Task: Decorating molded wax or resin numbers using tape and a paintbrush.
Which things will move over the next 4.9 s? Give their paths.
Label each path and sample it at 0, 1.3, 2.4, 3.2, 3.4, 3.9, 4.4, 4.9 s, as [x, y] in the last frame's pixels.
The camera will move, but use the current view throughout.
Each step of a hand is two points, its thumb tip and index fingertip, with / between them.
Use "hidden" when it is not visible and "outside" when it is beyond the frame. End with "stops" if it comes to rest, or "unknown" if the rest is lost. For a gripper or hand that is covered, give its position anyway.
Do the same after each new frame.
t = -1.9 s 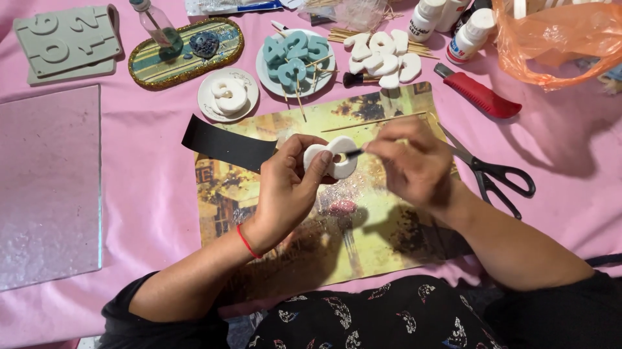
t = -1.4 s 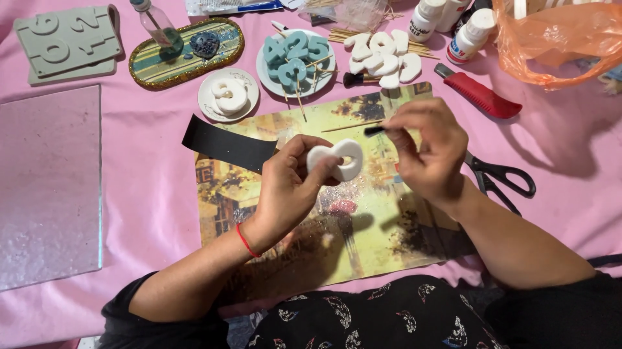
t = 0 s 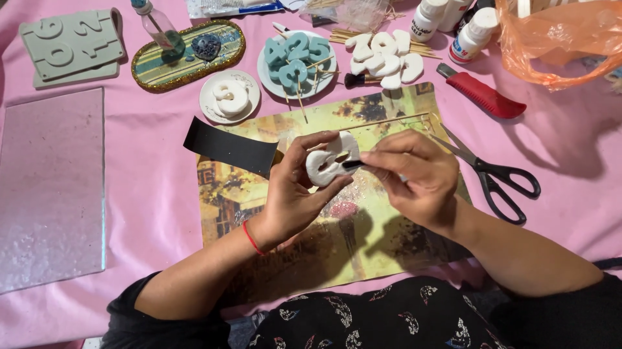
small folded black sandpaper piece: [353, 164] [344, 159] [349, 157] [350, 159] [349, 159] [376, 137] [349, 160] [348, 163]
left hand: [353, 179]/[334, 133] [336, 167]/[325, 158] [339, 167]/[327, 160] [339, 166]/[327, 165] [339, 167]/[326, 166] [336, 164]/[325, 157] [327, 156]/[323, 149] [330, 160]/[324, 153]
right hand: [368, 162]/[363, 159] [359, 163]/[352, 165] [362, 160]/[357, 162] [361, 167]/[359, 159] [359, 167]/[359, 161] [386, 142]/[390, 136] [364, 164]/[359, 160] [361, 167]/[357, 161]

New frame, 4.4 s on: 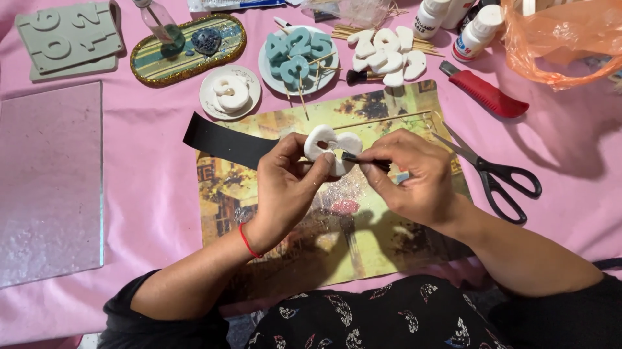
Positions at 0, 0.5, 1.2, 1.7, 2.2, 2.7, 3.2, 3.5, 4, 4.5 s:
white molded number 8: [332, 149] [335, 151] [337, 152] [328, 147] [332, 151] [333, 151] [336, 157] [339, 160] stops
small folded black sandpaper piece: [352, 158] [351, 161] [347, 160] [367, 147] [349, 162] [350, 157] [353, 164] [355, 163] [368, 147] [358, 156]
left hand: [329, 154]/[325, 147] [332, 158]/[326, 151] [334, 163]/[327, 156] [329, 151]/[323, 145] [332, 155]/[328, 149] [330, 155]/[327, 148] [334, 160]/[333, 154] [336, 162]/[335, 157] [334, 161]/[333, 156] [337, 167]/[336, 160]
right hand: [367, 162]/[362, 158] [363, 165]/[360, 160] [358, 164]/[357, 161] [379, 151]/[378, 148] [360, 164]/[357, 161] [365, 156]/[361, 156] [367, 155]/[363, 159] [368, 153]/[364, 157] [380, 141]/[379, 142] [373, 149]/[370, 153]

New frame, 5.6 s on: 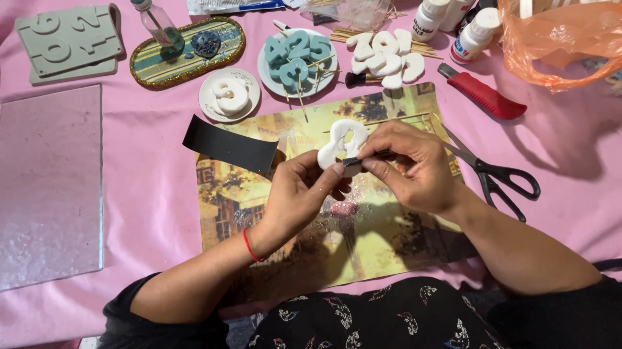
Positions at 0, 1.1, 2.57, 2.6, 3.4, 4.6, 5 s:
white molded number 8: [343, 146] [351, 166] [350, 169] [351, 169] [356, 174] [345, 164] [342, 162]
small folded black sandpaper piece: [352, 161] [356, 173] [359, 160] [359, 161] [360, 158] [358, 155] [345, 174]
left hand: [343, 167]/[344, 169] [347, 183]/[346, 188] [351, 182]/[347, 147] [351, 182]/[346, 146] [354, 190]/[357, 146] [349, 179]/[339, 134] [355, 185]/[326, 144]
right hand: [364, 160]/[362, 156] [373, 161]/[363, 168] [376, 153]/[368, 162] [378, 153]/[370, 162] [370, 147]/[369, 151] [372, 149]/[366, 151] [360, 172]/[356, 171]

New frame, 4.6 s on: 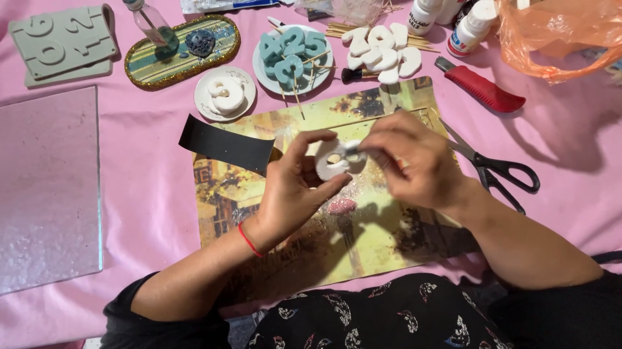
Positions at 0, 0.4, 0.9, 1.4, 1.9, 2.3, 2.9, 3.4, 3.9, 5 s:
white molded number 8: [340, 160] [337, 158] [332, 152] [345, 151] [345, 146] [333, 145] [328, 143] [339, 151] [332, 145] [329, 148]
small folded black sandpaper piece: [353, 151] [340, 170] [347, 162] [356, 142] [361, 141] [345, 162] [356, 164] [350, 165] [358, 161] [349, 167]
left hand: [345, 175]/[333, 130] [350, 182]/[320, 141] [347, 176]/[312, 135] [336, 169]/[324, 146] [330, 160]/[332, 157] [332, 163]/[327, 155] [327, 156]/[323, 152] [337, 177]/[328, 170] [331, 165]/[322, 161] [333, 167]/[326, 158]
right hand: [367, 145]/[361, 147] [355, 168]/[351, 167] [359, 164]/[358, 160] [369, 137]/[368, 136] [375, 140]/[372, 141] [355, 164]/[355, 159] [367, 168]/[367, 167] [359, 168]/[354, 165] [370, 164]/[373, 164] [359, 175]/[362, 169]

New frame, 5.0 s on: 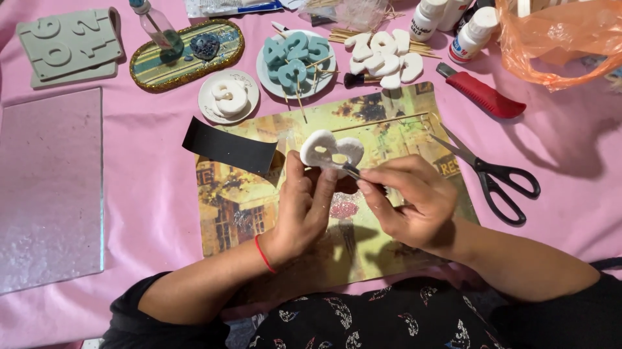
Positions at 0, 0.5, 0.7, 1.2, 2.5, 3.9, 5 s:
white molded number 8: [331, 152] [331, 154] [329, 155] [342, 160] [343, 159] [325, 145] [350, 175]
small folded black sandpaper piece: [352, 171] [346, 167] [362, 169] [353, 166] [352, 169] [387, 137] [359, 153]
left hand: [335, 171]/[329, 162] [340, 175]/[328, 168] [335, 168]/[327, 161] [340, 187]/[329, 175] [338, 186]/[330, 185] [315, 157]/[320, 145] [369, 182]/[357, 162]
right hand: [361, 179]/[364, 173] [356, 173]/[356, 171] [373, 167]/[373, 167] [366, 171]/[363, 170] [360, 170]/[359, 178] [396, 144]/[398, 121] [368, 153]/[364, 147]

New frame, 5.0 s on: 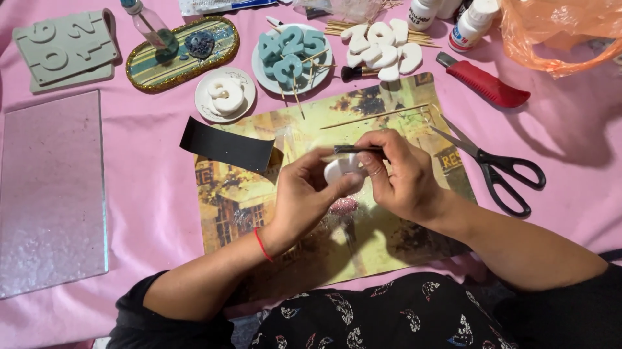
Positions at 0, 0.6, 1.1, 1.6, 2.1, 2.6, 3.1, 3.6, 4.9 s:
white molded number 8: [344, 173] [328, 143] [326, 150] [220, 81] [226, 83] [231, 85] stops
small folded black sandpaper piece: [354, 149] [383, 105] [360, 161] [394, 103] [363, 163] [370, 158] [393, 128] [420, 118] [410, 131]
left hand: [365, 179]/[353, 158] [336, 151]/[318, 138] [341, 166]/[333, 148] [228, 80]/[221, 75] [255, 64]/[234, 42] [371, 37]/[356, 25] [364, 51]/[361, 37] [422, 49]/[410, 58] [402, 136]/[409, 118]
right hand: [362, 149]/[359, 142] [391, 110]/[394, 105] [361, 156]/[351, 150] [393, 102]/[382, 103] [373, 161]/[365, 160] [381, 162]/[375, 154] [399, 132]/[392, 130] [420, 118]/[415, 117] [406, 139]/[411, 129]

